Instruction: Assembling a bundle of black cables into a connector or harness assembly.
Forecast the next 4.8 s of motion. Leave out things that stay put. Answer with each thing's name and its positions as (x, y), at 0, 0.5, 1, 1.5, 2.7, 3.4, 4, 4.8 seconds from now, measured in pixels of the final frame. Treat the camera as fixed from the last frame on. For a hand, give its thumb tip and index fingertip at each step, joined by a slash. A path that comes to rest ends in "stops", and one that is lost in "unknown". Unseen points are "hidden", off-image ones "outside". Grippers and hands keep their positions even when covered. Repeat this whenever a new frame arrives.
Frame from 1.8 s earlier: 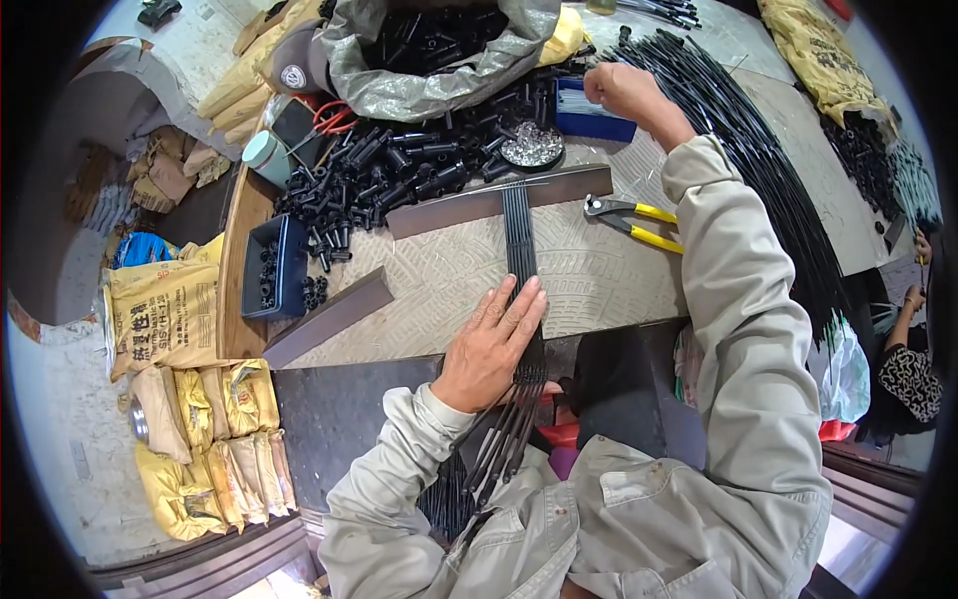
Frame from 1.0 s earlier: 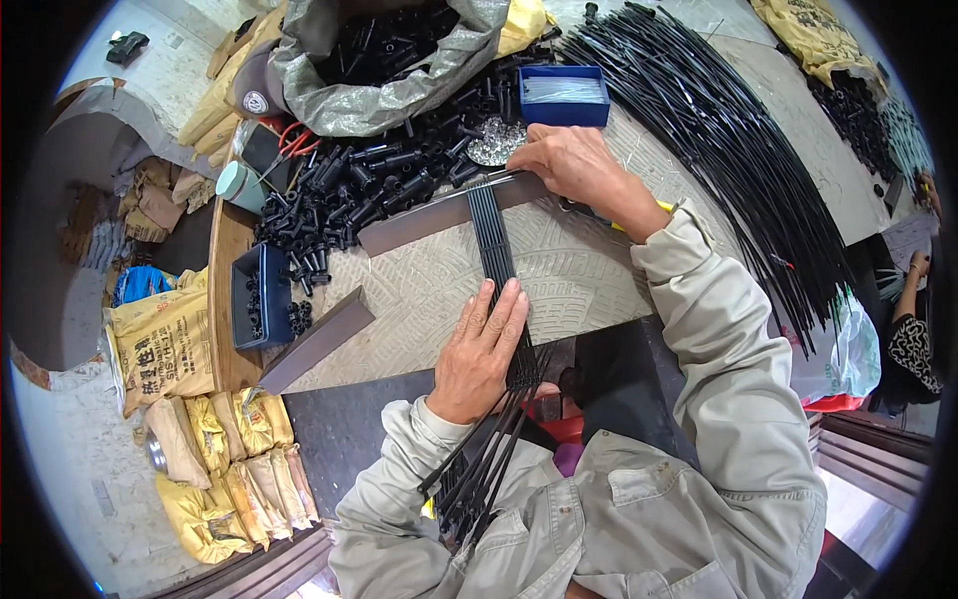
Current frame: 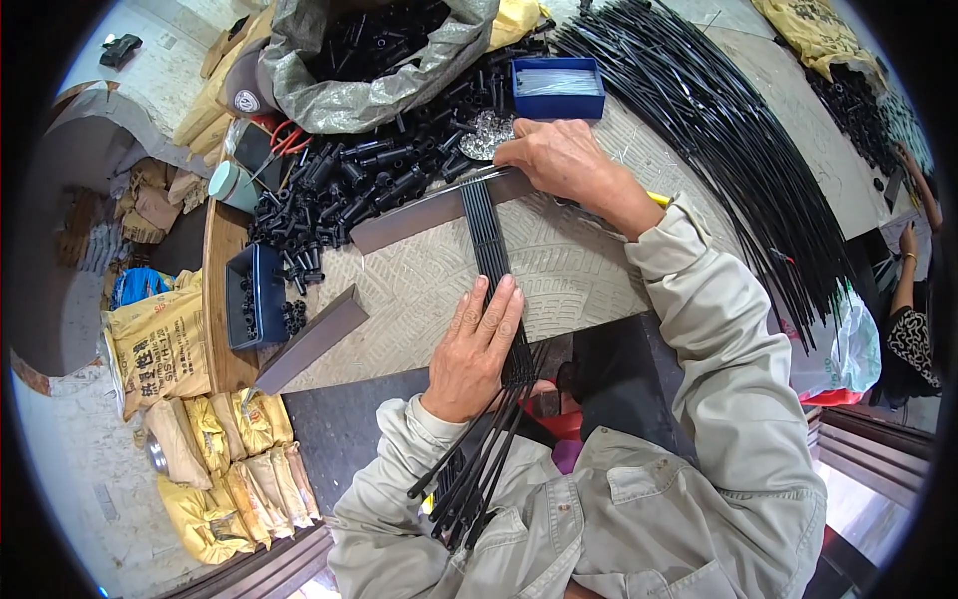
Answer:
bundle of black umbrella ribs: hidden hidden hidden (511, 331) (499, 453) (509, 442) (493, 427) (543, 406)
thin metal wire: (476, 175) (469, 178) (465, 179) (457, 160) stops
thin metal wire: hidden hidden hidden (542, 74) (530, 411) (537, 411) (501, 436) (583, 551)
right hand: (517, 158)/(510, 161) (514, 162)/(504, 161) (496, 162)/(480, 145) (549, 76)/(544, 74) (603, 394)/(557, 414) (620, 379)/(558, 441) (592, 420)/(550, 452) (634, 551)/(625, 551)

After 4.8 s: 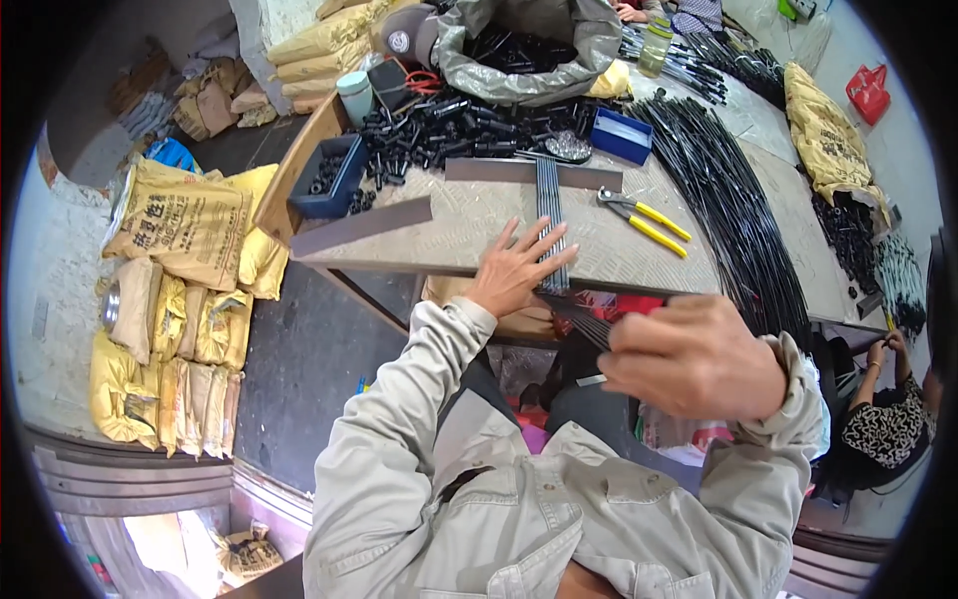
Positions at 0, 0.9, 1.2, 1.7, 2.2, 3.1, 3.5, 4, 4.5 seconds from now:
bundle of black umbrella ribs: (561, 302) (493, 313) (523, 332) (524, 367) (544, 407) (529, 414) (523, 400) (525, 406) (539, 417)
thin metal wire: (539, 156) hidden hidden (483, 372) (510, 330) (538, 328) (538, 320) (544, 321) (548, 326)
thin metal wire: (596, 377) hidden hidden (559, 352) (530, 312) (536, 304) (533, 290) (536, 293) (553, 300)
long black plastic runner sleeve: hidden (491, 190) (491, 190) (491, 190) (491, 190) (482, 186) (551, 189) (525, 128) (592, 253)
left hand: (540, 286)/(570, 246) (496, 347)/(495, 323) (528, 391)/(530, 361) (535, 369)/(550, 357) (535, 337)/(555, 331) (543, 331)/(554, 323) (540, 319)/(549, 314) (545, 320)/(552, 316) (534, 311)/(551, 320)
right hand: (638, 390)/(636, 366) (537, 420)/(529, 409) (523, 393)/(514, 385) (530, 414)/(524, 402) (580, 329)/(556, 298) (490, 200)/(503, 190) (553, 205)/(556, 200) (519, 133)/(522, 123) (565, 259)/(561, 251)

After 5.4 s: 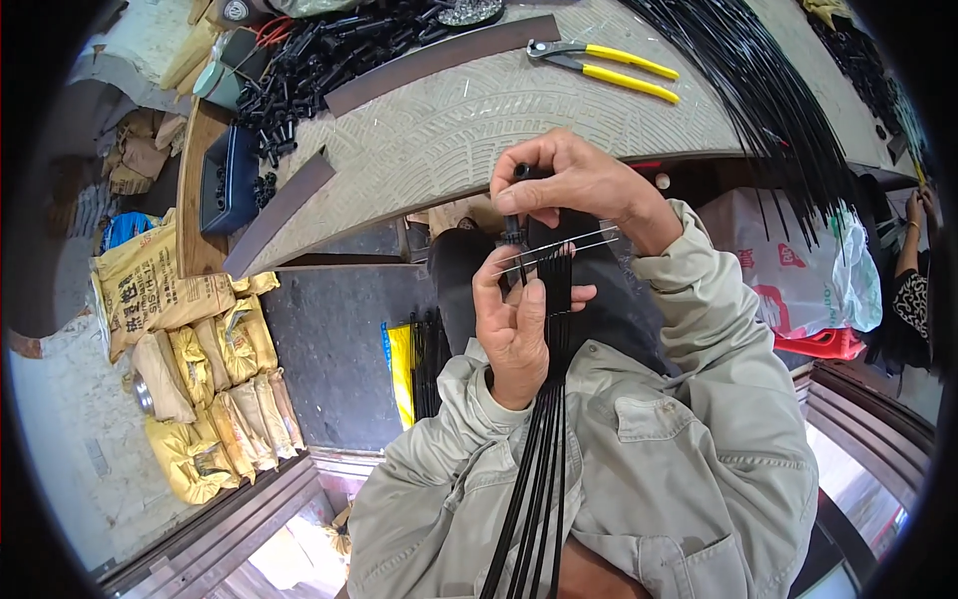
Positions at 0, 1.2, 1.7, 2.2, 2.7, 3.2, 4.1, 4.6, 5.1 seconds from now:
bundle of black umbrella ribs: (554, 374) (551, 378) (553, 375) (542, 375) (544, 378) (550, 376) (549, 384) (548, 383) (533, 385)
thin metal wire: (561, 255) (552, 241) (556, 242) (518, 246) (517, 249) (508, 254) (487, 259) (481, 264) (535, 241)
thin metal wire: (560, 244) (549, 229) (555, 236) (520, 235) (517, 234) (505, 242) (486, 246) (483, 248) (534, 237)
long black plastic runner sleeve: (522, 174) (512, 188) (515, 192) (581, 255) (551, 261) (550, 275) (531, 272) (523, 273) (457, 208)
short black plastic notch cap: (512, 231) (508, 240) (513, 249) (480, 237) (477, 241) (463, 247) (449, 257) (452, 260) (510, 235)
left hand: (534, 284)/(515, 247) (527, 267)/(514, 250) (530, 271)/(515, 248) (502, 273)/(487, 247) (498, 280)/(476, 250) (474, 279)/(461, 257) (453, 283)/(453, 255) (451, 294)/(452, 265) (506, 264)/(509, 229)
right hand: (500, 205)/(506, 207) (482, 219)/(503, 215) (487, 229)/(502, 221) (547, 234)/(529, 220) (509, 283)/(513, 272) (497, 288)/(494, 279) (485, 296)/(482, 281) (485, 297)/(481, 293) (580, 119)/(517, 146)

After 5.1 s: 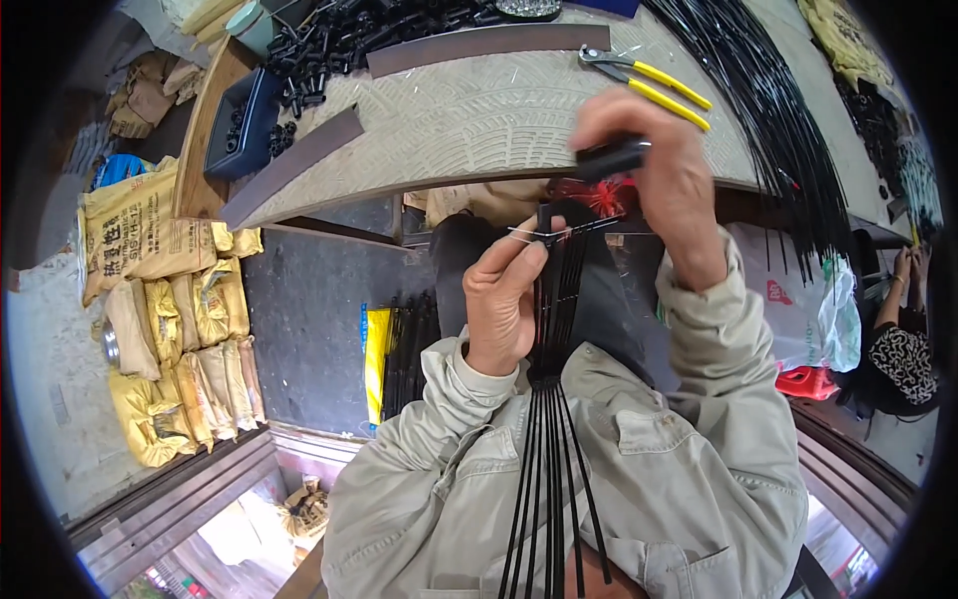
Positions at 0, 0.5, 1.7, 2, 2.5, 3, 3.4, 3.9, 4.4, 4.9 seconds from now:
thin metal wire: (569, 232) (575, 235) (543, 226) (536, 234) (544, 228) (543, 231) (540, 230) (543, 228) (553, 233) (520, 245)
thin metal wire: (569, 228) (578, 230) hidden hidden hidden hidden hidden hidden (559, 223) (522, 234)
long black plastic runner sleeve: (611, 157) (543, 180) (523, 178) (522, 187) (528, 183) (526, 184) (524, 183) (529, 183) (514, 197) (464, 214)
left hand: (538, 249)/(543, 216) (543, 253)/(541, 232) (527, 243)/(522, 213) (533, 248)/(528, 216) (532, 244)/(527, 215) (531, 249)/(525, 214) (533, 249)/(524, 212) (534, 249)/(525, 215) (516, 257)/(517, 225) (468, 268)/(482, 232)
right hand: (665, 122)/(583, 135) (535, 202)/(504, 149) (506, 197)/(511, 141) (506, 202)/(503, 151) (509, 193)/(514, 157) (508, 195)/(517, 154) (508, 185)/(512, 141) (509, 191)/(513, 151) (538, 258)/(576, 167) (516, 268)/(511, 270)

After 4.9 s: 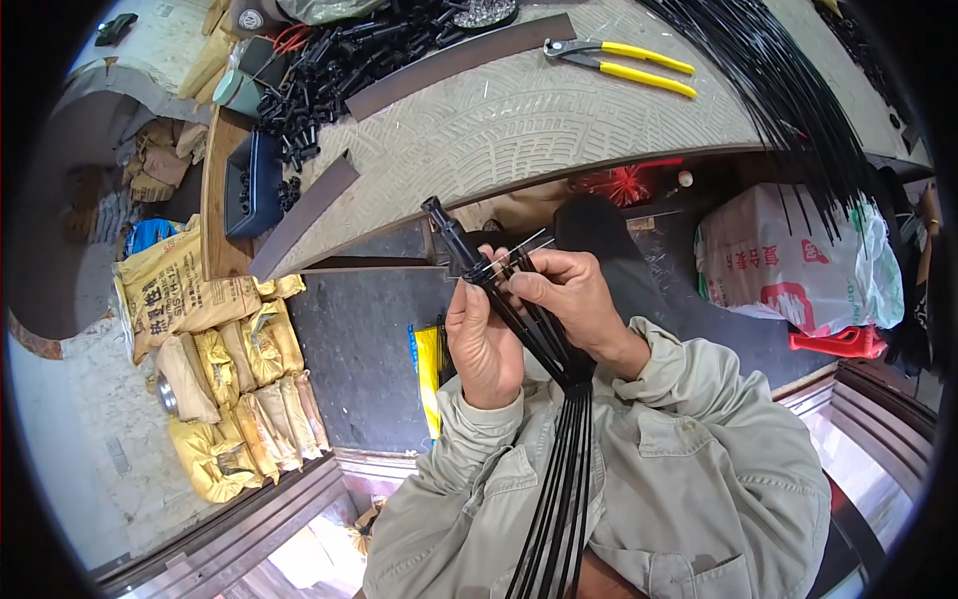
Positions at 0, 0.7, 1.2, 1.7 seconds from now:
bundle of black umbrella ribs: (578, 383) (578, 387) (549, 343) (424, 309)
thin metal wire: (515, 259) (496, 273) (567, 233) (472, 274)
thin metal wire: (515, 249) (493, 263) (567, 224) (467, 270)
long black plastic runner sleeve: (455, 240) (441, 261) (524, 190) (397, 257)
left hand: (468, 291)/(478, 253) (460, 307)/(471, 261) (409, 377)/(467, 251) (431, 287)/(412, 261)
right hand: (513, 283)/(511, 285) (498, 300)/(490, 296) (534, 264)/(541, 265) (459, 295)/(466, 270)

